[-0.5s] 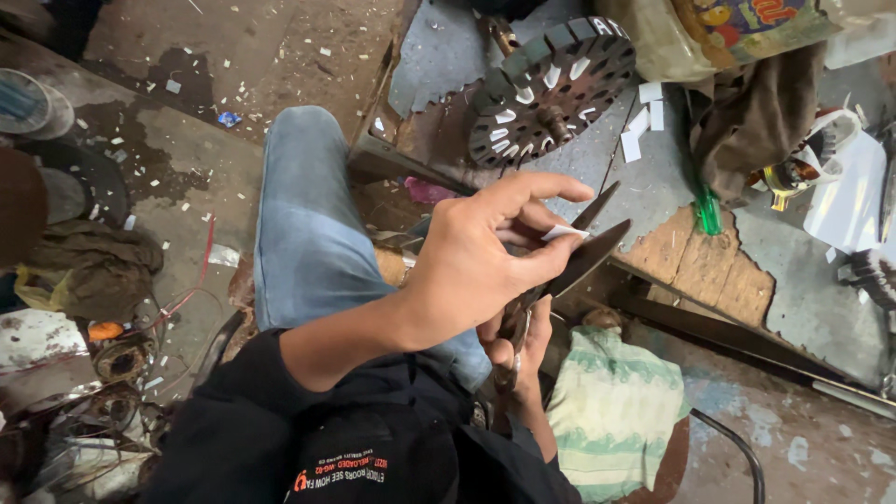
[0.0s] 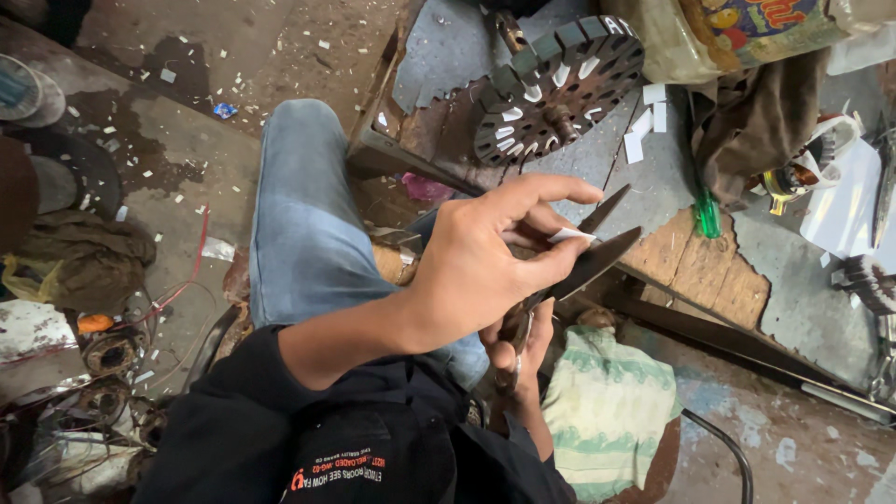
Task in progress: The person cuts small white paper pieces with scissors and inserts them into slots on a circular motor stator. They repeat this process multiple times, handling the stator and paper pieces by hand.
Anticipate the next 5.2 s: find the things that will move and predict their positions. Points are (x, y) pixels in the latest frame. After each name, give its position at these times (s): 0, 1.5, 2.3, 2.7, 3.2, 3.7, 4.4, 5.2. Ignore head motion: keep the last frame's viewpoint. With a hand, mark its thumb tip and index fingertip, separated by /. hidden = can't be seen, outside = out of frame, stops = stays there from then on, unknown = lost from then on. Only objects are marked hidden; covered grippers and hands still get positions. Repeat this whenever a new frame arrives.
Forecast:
large metal scissors: (549, 287) (557, 284) (549, 286) (550, 289) (548, 285) (752, 271) stops
small white paper piece: (570, 235) (577, 231) (574, 231) (570, 235) (577, 235) (594, 300) (593, 292) (542, 281)
left hand: (580, 249)/(590, 191) (583, 245)/(599, 181) (580, 243)/(601, 187) (580, 246)/(600, 188) (580, 252)/(593, 204) (592, 291)/(589, 280) (577, 291)/(582, 283) (535, 287)/(540, 280)
right hand: (504, 350)/(511, 288) (502, 346)/(522, 274) (489, 336)/(521, 268) (487, 335)/(524, 265) (488, 332)/(518, 290) (714, 305)/(784, 261) (590, 307)/(612, 294) (552, 293)/(565, 278)

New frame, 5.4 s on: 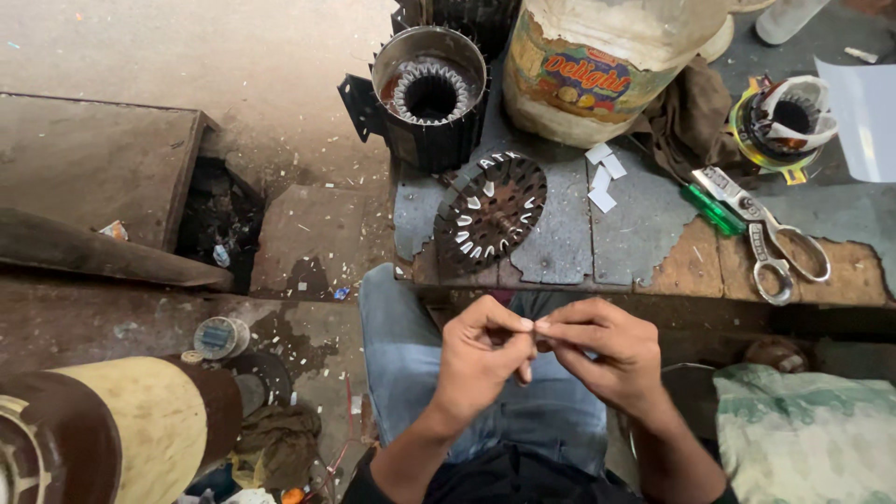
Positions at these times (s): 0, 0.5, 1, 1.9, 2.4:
small white paper piece: (533, 328) (591, 295) (537, 247) (530, 242) (619, 279)
round slotted stator with shaft: (491, 210) (491, 210) (506, 241) (497, 245) (483, 214)
left hand: (529, 333)/(525, 328) (505, 224)/(491, 207) (523, 246)/(522, 218) (519, 255)/(517, 222) (490, 175)/(490, 153)
right hand: (551, 341)/(544, 322) (587, 299)/(603, 280) (542, 255)/(555, 242) (536, 251)/(549, 240) (642, 280)/(641, 269)

